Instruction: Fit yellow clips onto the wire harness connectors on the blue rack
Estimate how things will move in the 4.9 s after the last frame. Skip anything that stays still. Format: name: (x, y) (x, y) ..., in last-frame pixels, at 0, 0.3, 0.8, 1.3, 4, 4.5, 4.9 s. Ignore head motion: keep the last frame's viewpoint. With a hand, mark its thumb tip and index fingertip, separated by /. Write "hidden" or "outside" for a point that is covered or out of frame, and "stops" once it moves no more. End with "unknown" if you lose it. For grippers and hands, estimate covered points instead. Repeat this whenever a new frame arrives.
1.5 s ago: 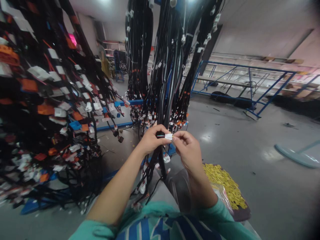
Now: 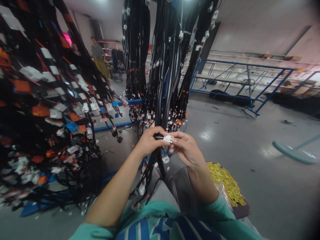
black wire harness bundle with white connectors: (160, 127) (160, 126) (156, 125) (157, 125) (151, 124) (157, 139) (154, 144)
left hand: (170, 143)/(167, 138) (170, 143)/(167, 138) (154, 135)/(154, 132) (162, 136)/(165, 131) (146, 137)/(158, 142) (160, 172)/(155, 148) (142, 200)/(146, 182)
right hand: (170, 140)/(169, 137) (168, 139)/(169, 138) (161, 144)/(151, 143) (151, 159)/(147, 146) unknown

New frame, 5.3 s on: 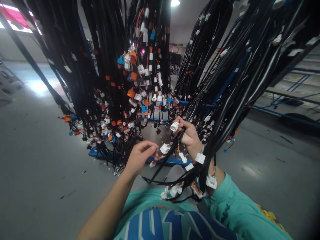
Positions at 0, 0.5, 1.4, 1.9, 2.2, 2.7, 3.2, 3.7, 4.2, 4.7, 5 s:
black wire harness branch with white connectors: (178, 137) (180, 137) (182, 138) stops
left hand: (158, 148)/(158, 149) (172, 152)/(171, 154) (179, 143)/(177, 134) (182, 145)/(181, 134) (186, 152)/(188, 137) (182, 149)/(189, 141) (181, 149)/(189, 142) (178, 146)/(186, 141) (183, 151)/(188, 142) (182, 153)/(189, 144) (183, 149)/(189, 143)
right hand: (176, 121)/(177, 120) (178, 118)/(177, 121) (182, 119)/(183, 119) stops

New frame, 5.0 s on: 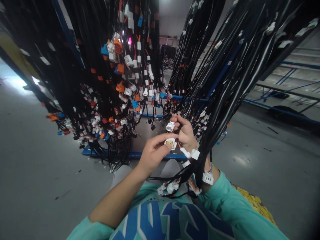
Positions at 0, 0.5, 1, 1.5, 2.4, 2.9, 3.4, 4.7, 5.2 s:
black wire harness bundle with white connectors: (207, 137) (207, 137) (207, 137) (207, 137) (211, 134) (212, 123) (234, 127) (265, 139) (230, 130)
black wire harness branch with white connectors: (174, 135) (175, 135) (175, 135) (172, 135) (199, 125) (198, 131) (199, 132) (208, 133) (206, 137)
left hand: (172, 145)/(179, 138) (171, 145)/(177, 139) (173, 146)/(179, 139) (170, 135)/(169, 126) (196, 123)/(198, 121) (199, 125)/(200, 131) (200, 125)/(200, 133) (208, 130)/(207, 133) unknown
right hand: (174, 115)/(175, 116) (175, 115)/(175, 117) (175, 116)/(176, 117) (174, 117)/(177, 116) (199, 128)/(192, 128) (183, 148)/(178, 145) unknown

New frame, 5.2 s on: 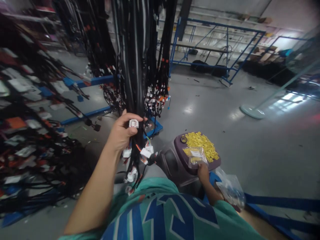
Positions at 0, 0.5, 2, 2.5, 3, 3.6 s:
black wire harness bundle with white connectors: (142, 109) (133, 110) (127, 114) (128, 116) stops
black wire harness branch with white connectors: (134, 124) (137, 128) (132, 135) (134, 134) (131, 137) (134, 138)
small yellow clip: hidden hidden (143, 135) (141, 135) (135, 139) (140, 137)
right hand: (200, 165)/(199, 167) (192, 160)/(194, 160) (144, 135)/(143, 132) (142, 133)/(140, 134) (135, 135)/(134, 139) (136, 139)/(143, 131)

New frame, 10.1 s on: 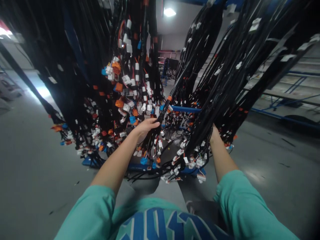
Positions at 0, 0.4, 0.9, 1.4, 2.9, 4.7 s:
black wire harness bundle with white connectors: hidden hidden (203, 123) (201, 124) (195, 124) (203, 127)
thin black harness with orange and blue connectors: (158, 121) (159, 119) (175, 126) (186, 133) hidden hidden
left hand: (161, 123)/(160, 124) (162, 122)/(160, 122) (181, 126)/(177, 127) (186, 124)/(195, 131) (184, 139)/(184, 146) unknown

